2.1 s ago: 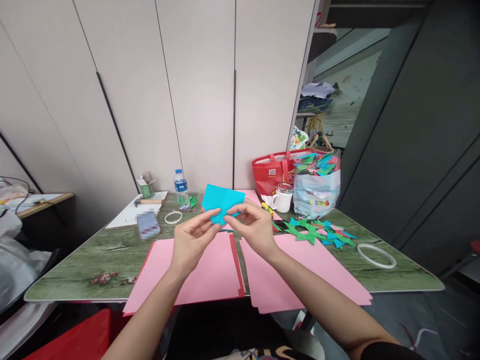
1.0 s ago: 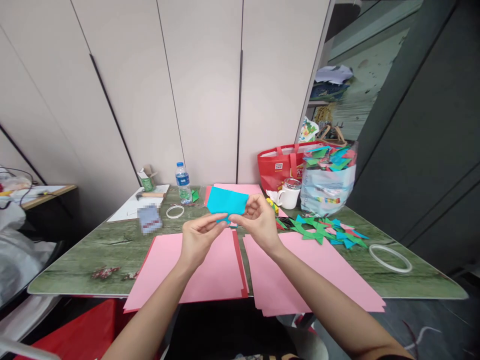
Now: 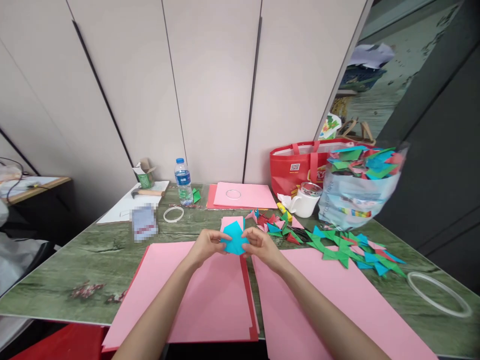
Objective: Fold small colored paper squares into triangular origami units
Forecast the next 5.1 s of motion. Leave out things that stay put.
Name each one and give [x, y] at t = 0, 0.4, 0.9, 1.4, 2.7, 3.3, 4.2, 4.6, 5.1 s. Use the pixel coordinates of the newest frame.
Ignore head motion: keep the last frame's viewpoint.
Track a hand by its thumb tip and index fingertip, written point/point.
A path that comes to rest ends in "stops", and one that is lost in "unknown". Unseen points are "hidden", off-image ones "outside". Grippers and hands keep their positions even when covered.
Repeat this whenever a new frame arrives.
blue origami paper: [235, 239] [239, 229] [236, 233] [240, 233] [240, 232] [241, 232] [239, 237] stops
left hand: [230, 245]/[233, 239] [234, 232]/[234, 220] [230, 235]/[232, 226] [236, 240]/[238, 230] [239, 243]/[238, 228] [240, 243]/[239, 228] [233, 238]/[234, 226] [232, 236]/[234, 227] [233, 239]/[236, 231]

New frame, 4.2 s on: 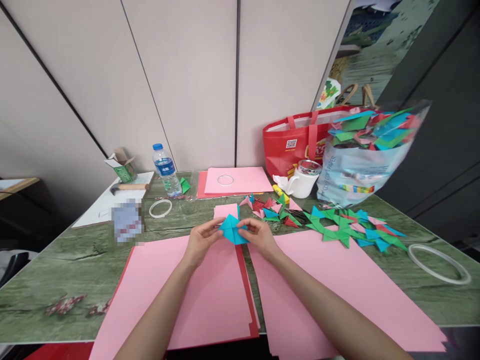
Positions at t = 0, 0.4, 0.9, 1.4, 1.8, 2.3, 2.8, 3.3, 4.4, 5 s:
left hand: [224, 233]/[225, 219] [223, 231]/[225, 220] [225, 233]/[228, 224] [228, 238]/[230, 225] [233, 243]/[231, 223] [233, 241]/[231, 223] [232, 239]/[230, 222] [232, 240]/[230, 222] [229, 236]/[226, 219] [231, 236]/[227, 216]
right hand: [239, 231]/[238, 228] [241, 233]/[231, 226] [233, 247]/[232, 238] [234, 241]/[237, 241] [234, 233]/[239, 237] [235, 233]/[241, 234] [234, 236]/[235, 232] [234, 235]/[236, 232] [238, 231]/[233, 227] [236, 232]/[238, 226]

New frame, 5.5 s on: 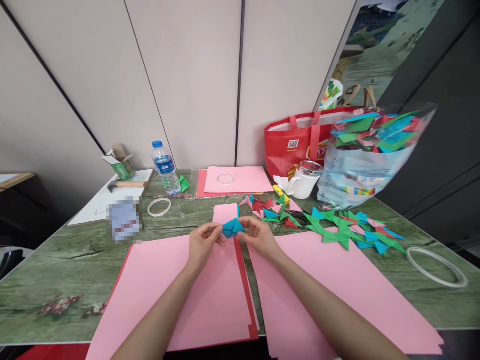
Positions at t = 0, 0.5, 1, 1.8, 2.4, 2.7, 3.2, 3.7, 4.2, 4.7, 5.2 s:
left hand: [224, 227]/[225, 228] [230, 235]/[233, 225] [231, 238]/[234, 232] [231, 236]/[228, 223] [231, 234]/[230, 233] [232, 234]/[229, 231] [232, 233]/[228, 230] [231, 233]/[228, 230] [232, 236]/[223, 218] [234, 239]/[228, 226] [229, 232]/[226, 223]
right hand: [239, 234]/[237, 224] [244, 232]/[238, 231] [238, 240]/[238, 234] [238, 234]/[238, 234] [236, 235]/[238, 233] [236, 234]/[237, 231] [236, 231]/[237, 231] [235, 232]/[240, 228] [233, 236]/[233, 228] [234, 237]/[234, 232] [235, 238]/[236, 228]

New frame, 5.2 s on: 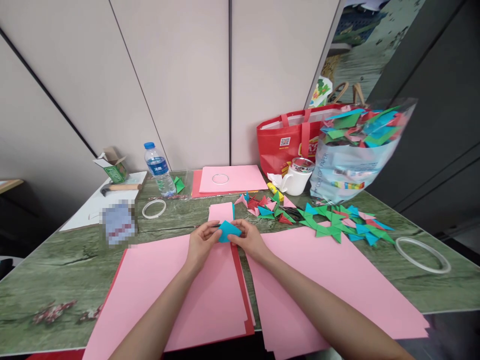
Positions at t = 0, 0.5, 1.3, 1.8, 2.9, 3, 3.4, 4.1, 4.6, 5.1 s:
left hand: [223, 231]/[220, 223] [220, 229]/[219, 227] [226, 234]/[225, 231] [227, 236]/[226, 236] [229, 234]/[229, 241] [229, 234]/[228, 240] [229, 233]/[226, 237] [229, 234]/[227, 239] [230, 238]/[230, 235] [226, 237]/[228, 235]

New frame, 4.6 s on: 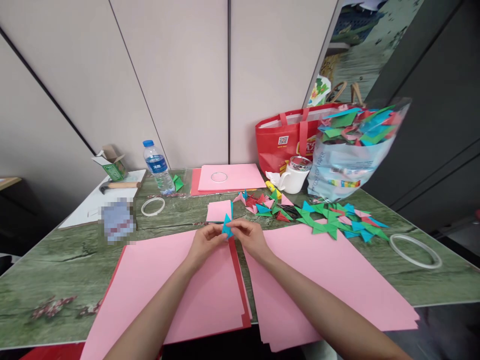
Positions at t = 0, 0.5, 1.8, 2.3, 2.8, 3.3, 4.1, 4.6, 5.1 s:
blue origami paper: [227, 226] [225, 225] [227, 228] [228, 233] [226, 234] [228, 228] [227, 229] [228, 224] [264, 198]
left hand: [227, 235]/[227, 231] [224, 234]/[226, 232] [219, 225]/[230, 236] [228, 233]/[229, 240] [230, 237]/[230, 241] [224, 232]/[226, 238] [224, 232]/[226, 239] [222, 231]/[223, 229] [212, 231]/[219, 228]
right hand: [233, 227]/[227, 226] [227, 235]/[224, 225] [232, 228]/[231, 228] [230, 233]/[229, 230] [228, 234]/[230, 234] [227, 236]/[226, 229] [227, 233]/[230, 237] [234, 225]/[238, 227] [252, 210]/[252, 208]

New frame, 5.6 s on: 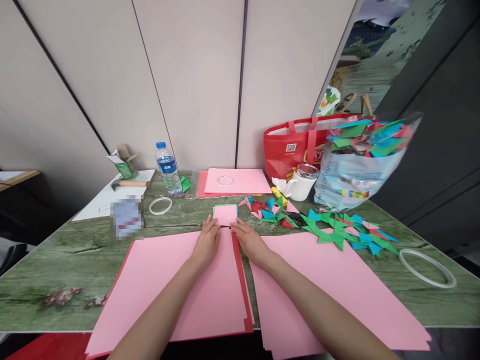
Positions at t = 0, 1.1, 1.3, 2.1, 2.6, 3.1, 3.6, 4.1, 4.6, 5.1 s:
small pink paper square: [225, 215] [224, 215] [218, 224] [227, 231] stops
left hand: [217, 233]/[224, 228] [213, 218]/[204, 207] [205, 214]/[205, 209] [214, 219]/[228, 222] [225, 230]/[226, 225] stops
right hand: [239, 234]/[227, 228] [240, 230]/[229, 221] [237, 235]/[229, 233] [236, 231]/[234, 230] [237, 230]/[235, 223] stops

